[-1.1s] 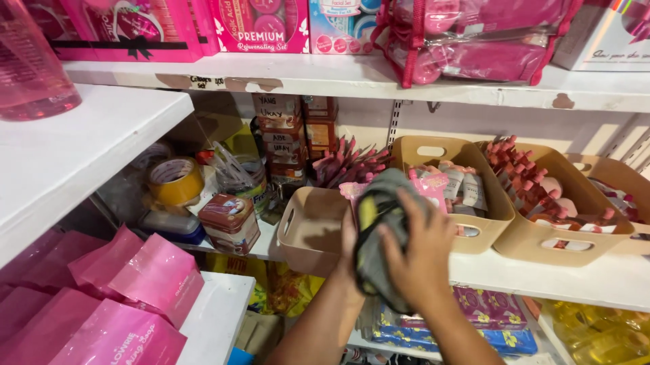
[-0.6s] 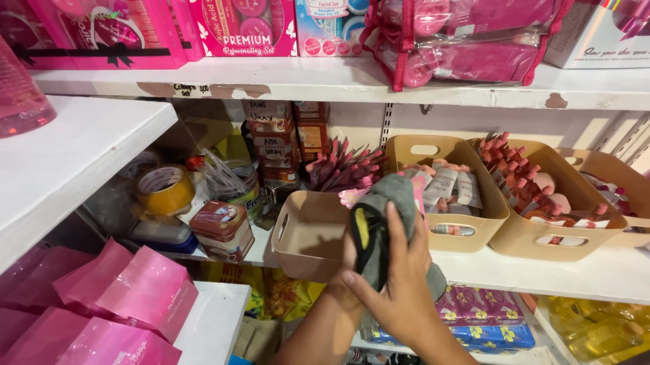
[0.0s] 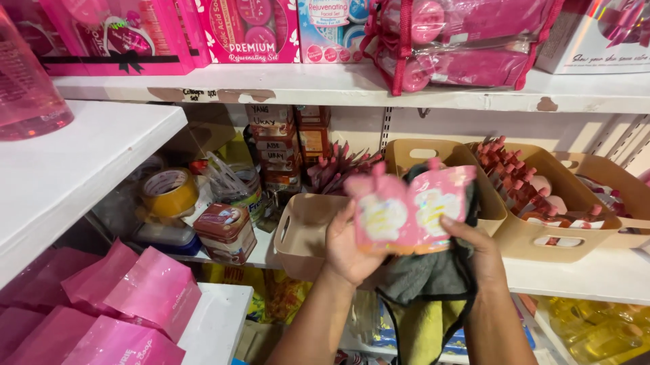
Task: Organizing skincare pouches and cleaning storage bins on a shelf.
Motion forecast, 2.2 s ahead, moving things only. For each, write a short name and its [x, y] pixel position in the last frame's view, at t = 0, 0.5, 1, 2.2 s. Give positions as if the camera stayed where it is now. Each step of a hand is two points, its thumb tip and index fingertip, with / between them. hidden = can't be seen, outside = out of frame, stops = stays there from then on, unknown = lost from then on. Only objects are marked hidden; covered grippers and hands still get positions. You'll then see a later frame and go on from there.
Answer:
gray and yellow cleaning cloth: [429, 276] [432, 208] [386, 228] [459, 193]
pink spouted skincare pouches: [409, 213] [378, 223] [401, 195] [357, 204]
left hand: [349, 205]/[384, 192] [344, 195]/[376, 175] [345, 201]/[376, 191] [312, 190]/[340, 172]
right hand: [447, 221]/[432, 216] [412, 221]/[442, 183] [374, 249]/[368, 201] [431, 184]/[443, 151]

